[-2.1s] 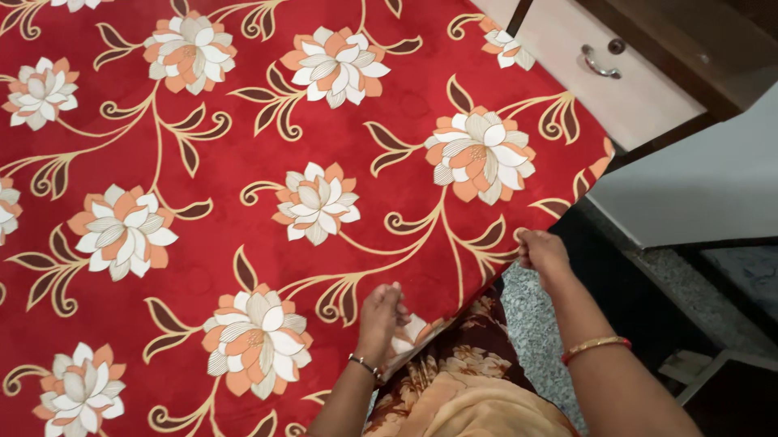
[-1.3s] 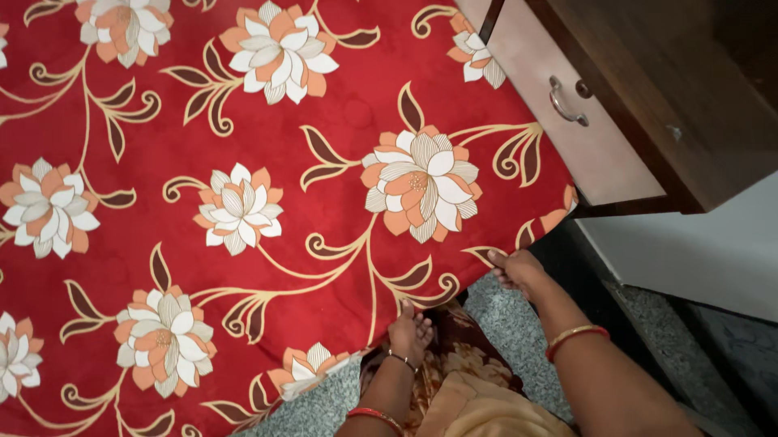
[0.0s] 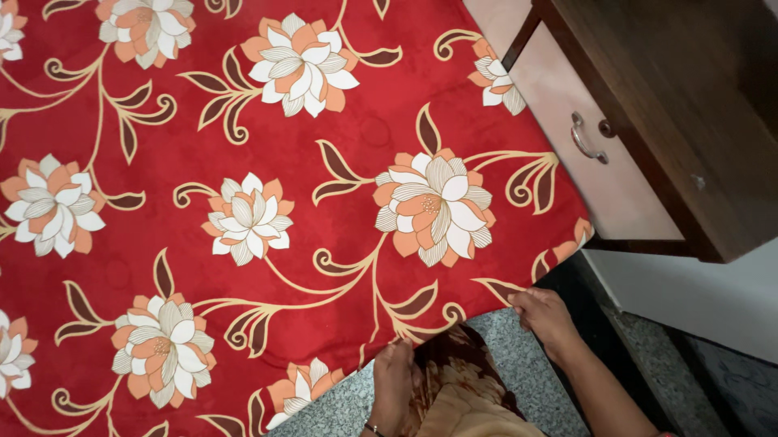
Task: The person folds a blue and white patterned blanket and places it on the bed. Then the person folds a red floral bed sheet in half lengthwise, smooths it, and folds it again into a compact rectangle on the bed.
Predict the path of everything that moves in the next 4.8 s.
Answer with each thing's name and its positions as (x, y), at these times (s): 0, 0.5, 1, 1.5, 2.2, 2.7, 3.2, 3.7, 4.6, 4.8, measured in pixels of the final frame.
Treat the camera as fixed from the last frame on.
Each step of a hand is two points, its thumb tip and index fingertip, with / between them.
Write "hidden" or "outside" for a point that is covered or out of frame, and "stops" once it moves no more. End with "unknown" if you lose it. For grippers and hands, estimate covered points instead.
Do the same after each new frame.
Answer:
red floral bed sheet: (255, 194) (264, 176) (268, 169) (251, 168) (207, 113) (299, 27) (307, 29) (301, 17) outside outside
left hand: (403, 338)/(408, 356) (403, 277)/(406, 288) (483, 291)/(471, 284) (454, 309)/(444, 308) (423, 232)/(418, 206) (507, 144)/(507, 140) (514, 131)/(491, 141) (498, 130)/(480, 144) (436, 96)/(426, 99) (388, 48)/(387, 26)
right hand: (512, 294)/(520, 308) (566, 249)/(554, 268) (562, 240)/(566, 254) (554, 259)/(557, 272) (521, 203)/(545, 190) (546, 182)/(546, 186) (522, 166)/(516, 191) (510, 171)/(503, 197) (485, 129)/(500, 139) (428, 56)/(453, 45)

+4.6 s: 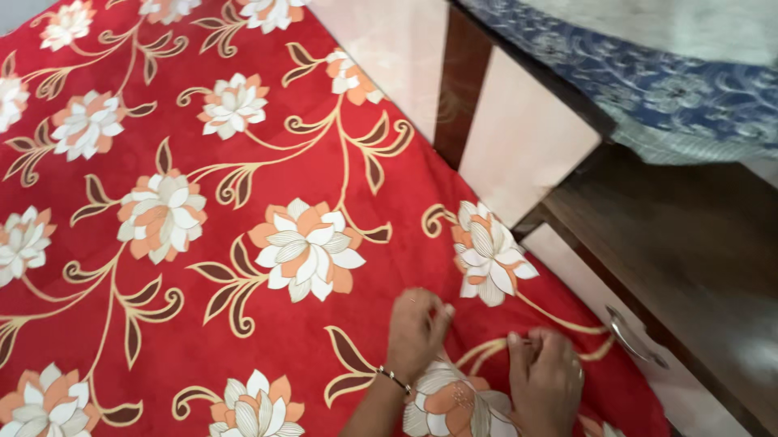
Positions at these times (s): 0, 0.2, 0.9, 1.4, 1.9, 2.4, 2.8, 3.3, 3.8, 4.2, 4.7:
red floral bed sheet: (243, 237) (223, 233) (222, 176) (212, 188) (208, 192) (223, 227) (198, 374) outside outside outside outside
left hand: (452, 310)/(440, 312) (393, 249)/(389, 230) (367, 175)/(371, 179) (374, 182)/(364, 199) (348, 198)/(335, 217) (347, 366)/(324, 351) outside outside outside outside outside
right hand: (512, 336)/(530, 340) (436, 259)/(459, 245) (397, 195)/(402, 206) (370, 232)/(388, 234) (361, 256)/(367, 243) (376, 325)/(390, 300) outside outside (534, 426)/(533, 427) (511, 393)/(507, 379) (495, 385)/(493, 371)

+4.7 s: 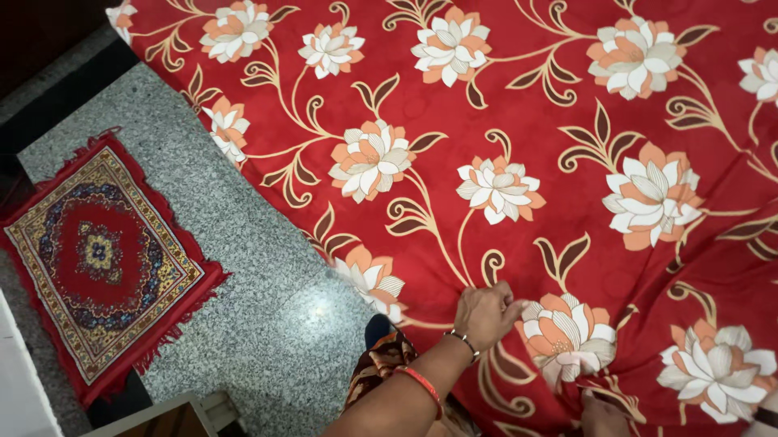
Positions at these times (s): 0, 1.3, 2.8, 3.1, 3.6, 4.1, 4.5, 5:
red floral bed sheet: (511, 164) (444, 63) (444, 63) (444, 63) (444, 63) (444, 63) outside outside
left hand: (527, 303)/(509, 305) (120, 202)/(120, 208) outside outside outside outside outside outside
right hand: (583, 389)/(588, 386) (270, 190)/(273, 191) outside outside outside outside outside outside

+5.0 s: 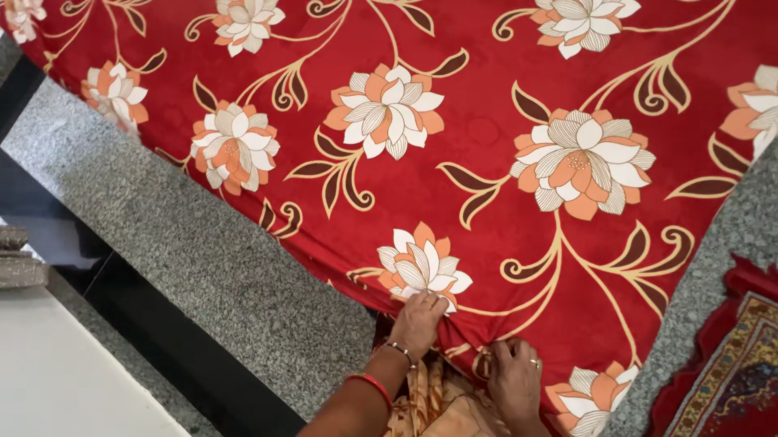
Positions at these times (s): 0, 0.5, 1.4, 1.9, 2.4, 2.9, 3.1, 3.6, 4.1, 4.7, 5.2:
red floral bed sheet: (450, 152) (429, 141) (406, 85) (245, 71) (247, 26) (261, 18) (258, 10) outside outside (289, 21) (289, 21)
left hand: (433, 315)/(444, 306) (464, 295)/(446, 310) (391, 251)/(382, 240) (183, 202)/(170, 188) (194, 158)/(204, 144) (226, 131)/(230, 131) (224, 104)/(228, 110) (205, 100)/(207, 104) (57, 85)/(53, 84) outside outside
right hand: (495, 358)/(496, 345) (516, 314)/(520, 321) (525, 260)/(538, 284) (242, 196)/(253, 175) (250, 162)/(259, 169) (237, 164)/(267, 153) (256, 158)/(276, 162) (304, 181)/(314, 167) (216, 112)/(231, 114) (46, 64)/(56, 58) outside

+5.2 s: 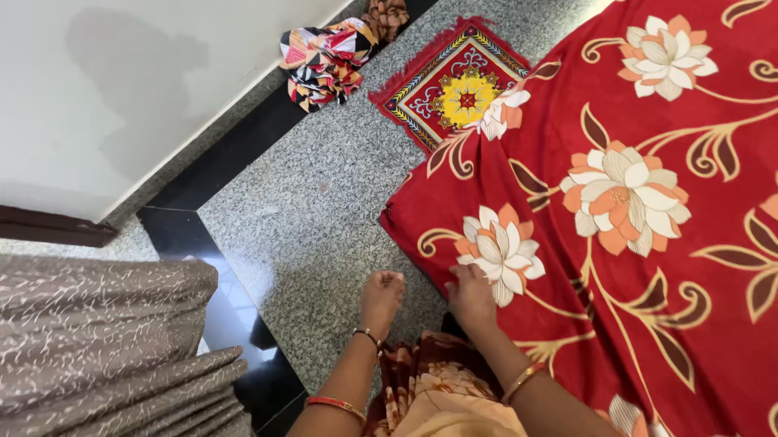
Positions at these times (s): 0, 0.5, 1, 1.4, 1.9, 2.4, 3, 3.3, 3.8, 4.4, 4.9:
red floral bed sheet: (626, 225) (589, 195) (563, 188) (557, 169) (562, 151) (569, 143) (598, 142) (595, 142) (578, 134) (601, 117) (565, 125)
left hand: (401, 277)/(397, 281) (401, 231)/(398, 243) (393, 233)/(397, 239) (379, 210)/(398, 238) (406, 197)/(419, 215) (437, 181)/(449, 197) (423, 195)/(402, 194) (410, 207)/(406, 214) (420, 213)/(419, 219) (422, 159)/(420, 170) (370, 122)/(370, 129)
right hand: (447, 287)/(453, 271) (441, 260)/(446, 263) (444, 251)/(450, 255) (420, 242)/(445, 259) (445, 228)/(460, 244) (483, 228)/(489, 246) (499, 238)/(515, 247) (466, 182)/(478, 193) (421, 193)/(416, 204) (441, 185)/(442, 202) (438, 165)/(440, 179)

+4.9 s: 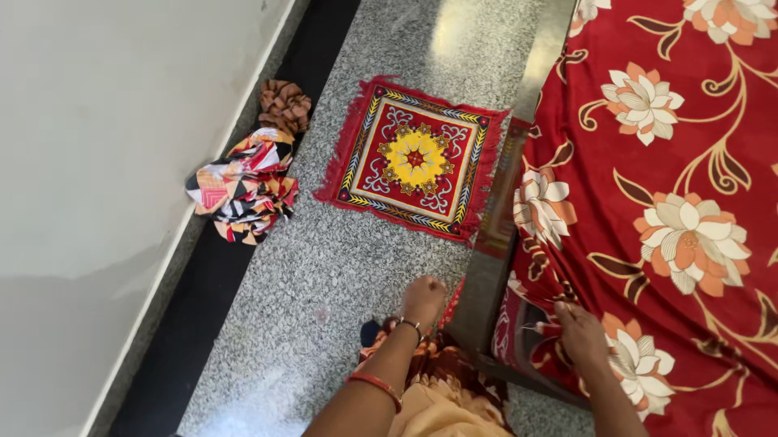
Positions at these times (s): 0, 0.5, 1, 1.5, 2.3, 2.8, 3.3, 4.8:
red floral bed sheet: (656, 212) (670, 227) (668, 224) (668, 224) (741, 233) (710, 205) (737, 99) (728, 17)
left hand: (444, 285)/(442, 288) (515, 306)/(512, 317) (547, 295)/(549, 303) (551, 283)/(549, 293) (553, 269)/(552, 275) (539, 203)/(536, 215) (502, 83)/(504, 91) (583, 55)/(563, 64)
right hand: (560, 303)/(558, 310) (552, 308)/(553, 317) (551, 321)/(548, 314) (558, 305)/(557, 312) (570, 315)/(566, 321) (562, 329)/(573, 336) (553, 196)/(571, 194) (588, 116)/(577, 119)

